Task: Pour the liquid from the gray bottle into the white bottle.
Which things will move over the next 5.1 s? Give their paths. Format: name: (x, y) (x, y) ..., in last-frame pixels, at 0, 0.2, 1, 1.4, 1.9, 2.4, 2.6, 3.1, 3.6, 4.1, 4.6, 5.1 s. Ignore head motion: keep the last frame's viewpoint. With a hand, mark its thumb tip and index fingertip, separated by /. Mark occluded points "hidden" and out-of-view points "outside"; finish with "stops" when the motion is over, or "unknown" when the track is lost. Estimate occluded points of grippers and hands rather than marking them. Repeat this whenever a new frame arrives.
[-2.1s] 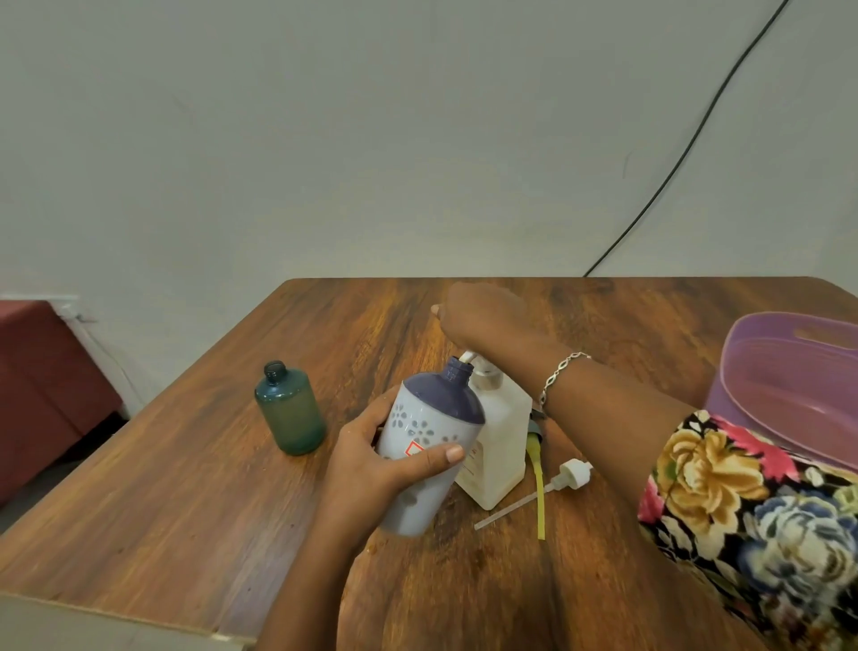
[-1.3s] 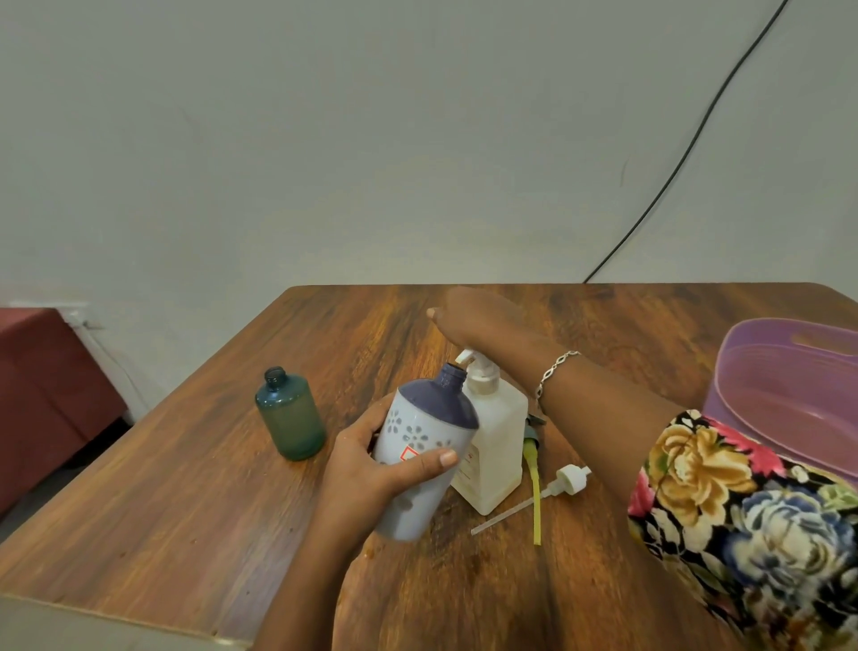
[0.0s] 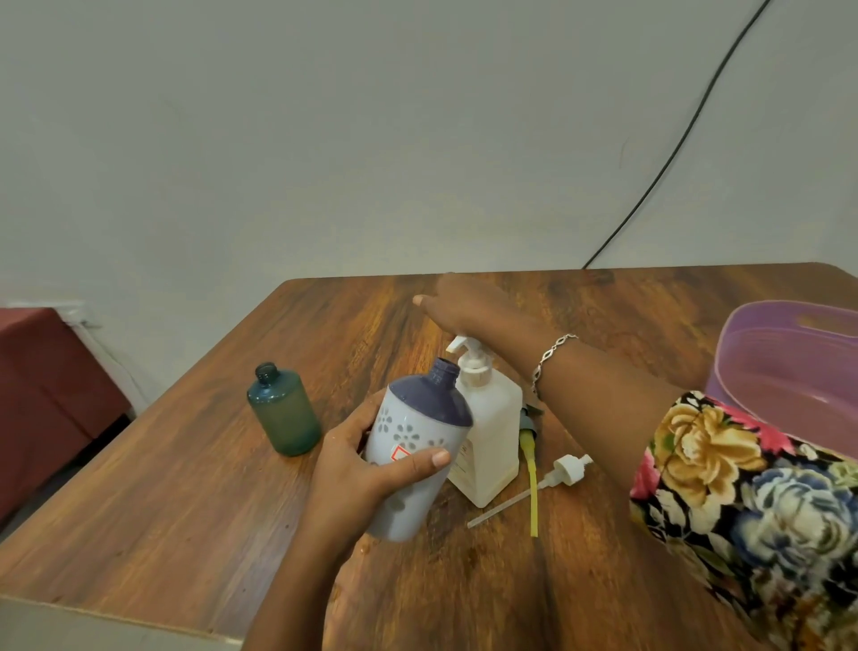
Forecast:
right hand: (418, 294)/(446, 312) (415, 294)/(445, 314) (420, 303)/(445, 322) (431, 304)/(443, 312) (428, 304)/(444, 323) (420, 300)/(440, 317) (421, 305)/(443, 313) (413, 303)/(439, 322) (412, 296)/(432, 309) (410, 298)/(434, 323) (412, 296)/(434, 320) (413, 302)/(440, 331)

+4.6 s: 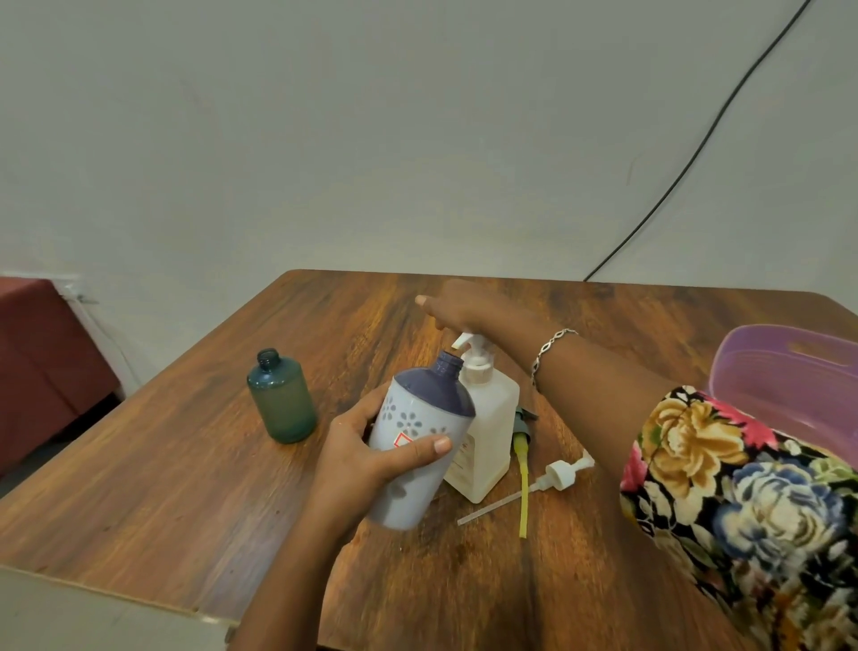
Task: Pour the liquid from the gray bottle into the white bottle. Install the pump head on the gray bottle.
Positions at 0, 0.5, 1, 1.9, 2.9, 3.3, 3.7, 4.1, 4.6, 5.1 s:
gray bottle with purple top: (418, 440) (417, 442) (417, 443) (416, 443) (420, 440) (425, 436) (425, 421) (398, 400) (359, 378) (364, 375)
left hand: (443, 450)/(428, 392) (444, 453)/(429, 395) (445, 454)/(430, 396) (441, 455)/(428, 400) (443, 454)/(429, 391) (445, 453)/(429, 386) (446, 453)/(421, 370) (415, 431)/(383, 352) (350, 401)/(325, 336) (344, 395)/(328, 375)
right hand: (418, 294)/(438, 320) (419, 300)/(443, 331) (417, 299)/(443, 325) (411, 292)/(433, 319) (409, 290)/(438, 328) (417, 266)/(432, 295) (431, 240)/(419, 259) (349, 268)/(345, 264) (305, 405)/(349, 316) (310, 385)/(352, 329)

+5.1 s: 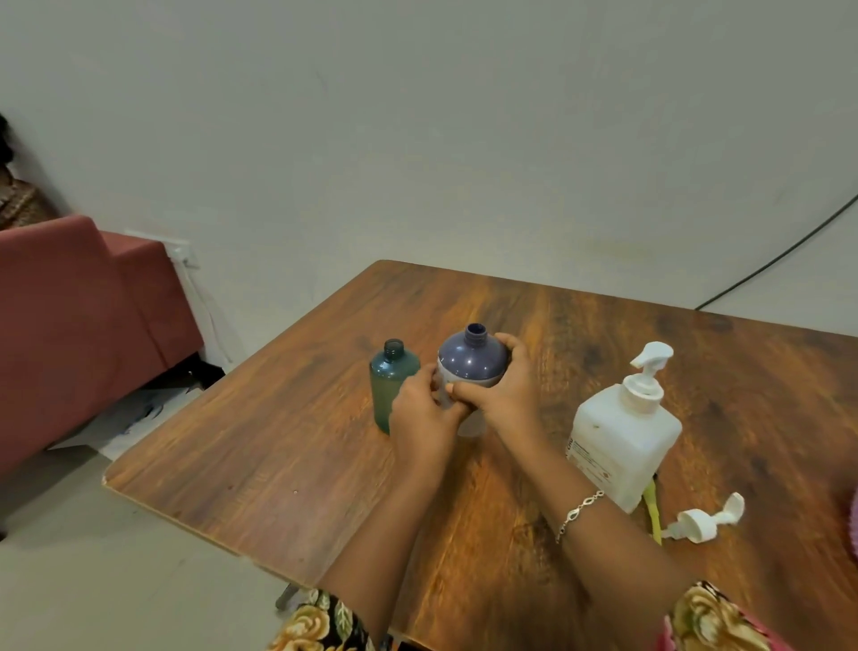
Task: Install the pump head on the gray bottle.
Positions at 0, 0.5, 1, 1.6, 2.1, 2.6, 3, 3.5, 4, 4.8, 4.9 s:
gray bottle with purple top: (471, 377) (460, 387) (459, 385) (446, 387) stops
white pump head with clear tube: (674, 532) (674, 532) (674, 532) (674, 532) (674, 532) (674, 532) (674, 532) (690, 522) (717, 515) (802, 330) (773, 297)
left hand: (469, 398)/(455, 375) (449, 402)/(433, 391) (449, 398)/(431, 379) (533, 328)/(490, 271) (717, 356)/(680, 270) (773, 463)/(750, 387) (728, 534)/(703, 440) (720, 514)/(701, 443) (746, 532)/(706, 479) (821, 483)/(817, 418) (762, 430)/(734, 365)
right hand: (441, 383)/(486, 331) (430, 392)/(473, 348) (433, 387)/(479, 342) (523, 297)/(529, 248) (698, 309)/(686, 273) (749, 442)/(740, 407) (720, 546)/(702, 484) (717, 530)/(706, 485) (726, 491)/(718, 488) (791, 299)/(796, 275) (768, 263)/(775, 240)

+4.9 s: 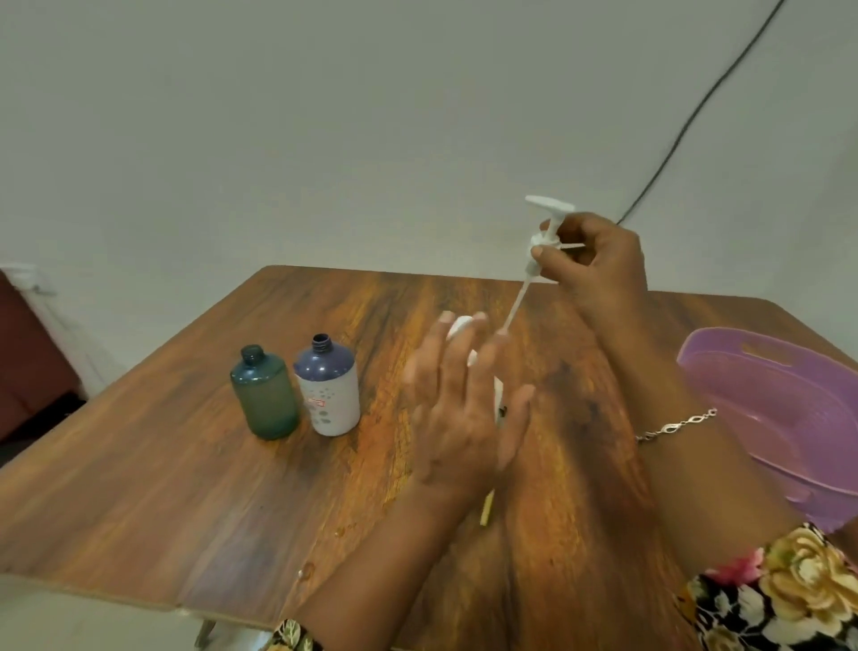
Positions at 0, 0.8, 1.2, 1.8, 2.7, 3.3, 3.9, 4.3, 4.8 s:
white pump head with clear tube: (532, 268) (311, 267) (316, 324) (320, 339) stops
left hand: (526, 377)/(498, 328) (341, 360)/(294, 341) (346, 364)/(293, 342) (348, 364)/(305, 345) (353, 368)/(302, 344) (347, 370)/(306, 348) (350, 371)/(307, 349) (347, 372)/(302, 346) (349, 370)/(300, 345)
right hand: (533, 241)/(539, 221) (306, 244)/(307, 227) (309, 302)/(308, 294) (314, 336)/(318, 321) (323, 338)/(318, 320) (307, 349)/(319, 325) (308, 345)/(314, 318) (313, 343)/(318, 322) (319, 348)/(321, 326)

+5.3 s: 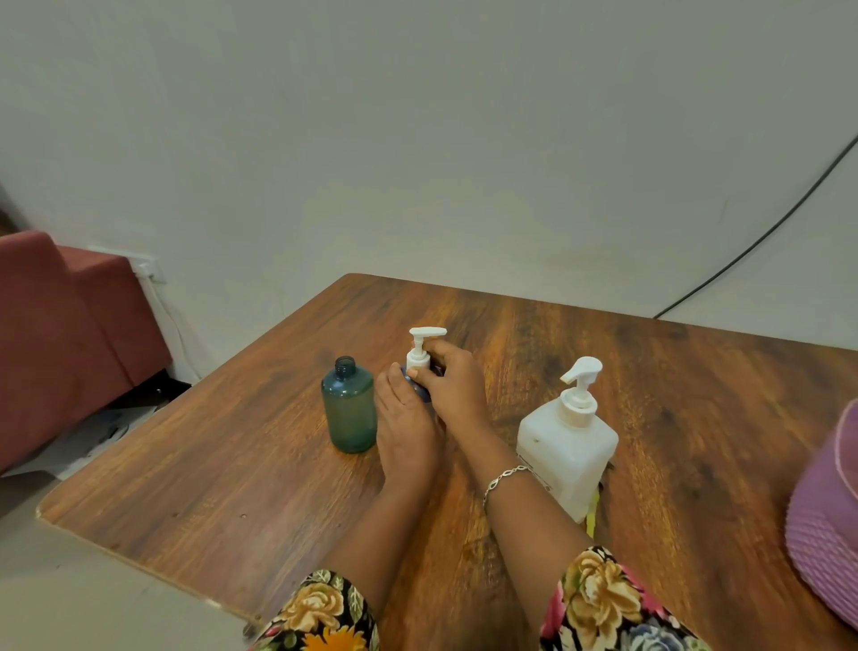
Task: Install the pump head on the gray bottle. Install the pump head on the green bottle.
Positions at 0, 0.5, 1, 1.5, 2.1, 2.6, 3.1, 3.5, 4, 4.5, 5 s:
green pump head with yellow tube: (594, 499) (594, 499) (594, 499) (594, 499) (600, 472) (636, 463) (658, 380) (610, 330) (501, 291) (364, 294) (338, 332)
left hand: (430, 390)/(390, 361) (449, 405)/(412, 369) unknown
right hand: (410, 362)/(413, 346) (442, 377)/(445, 343) (520, 448)/(506, 420) (669, 434)/(659, 427) (591, 459)/(615, 478) (614, 443)/(633, 458) (632, 353)/(643, 326) (591, 312)/(603, 283) (490, 259)/(501, 224) (360, 270)/(368, 240) (334, 319)/(334, 296)

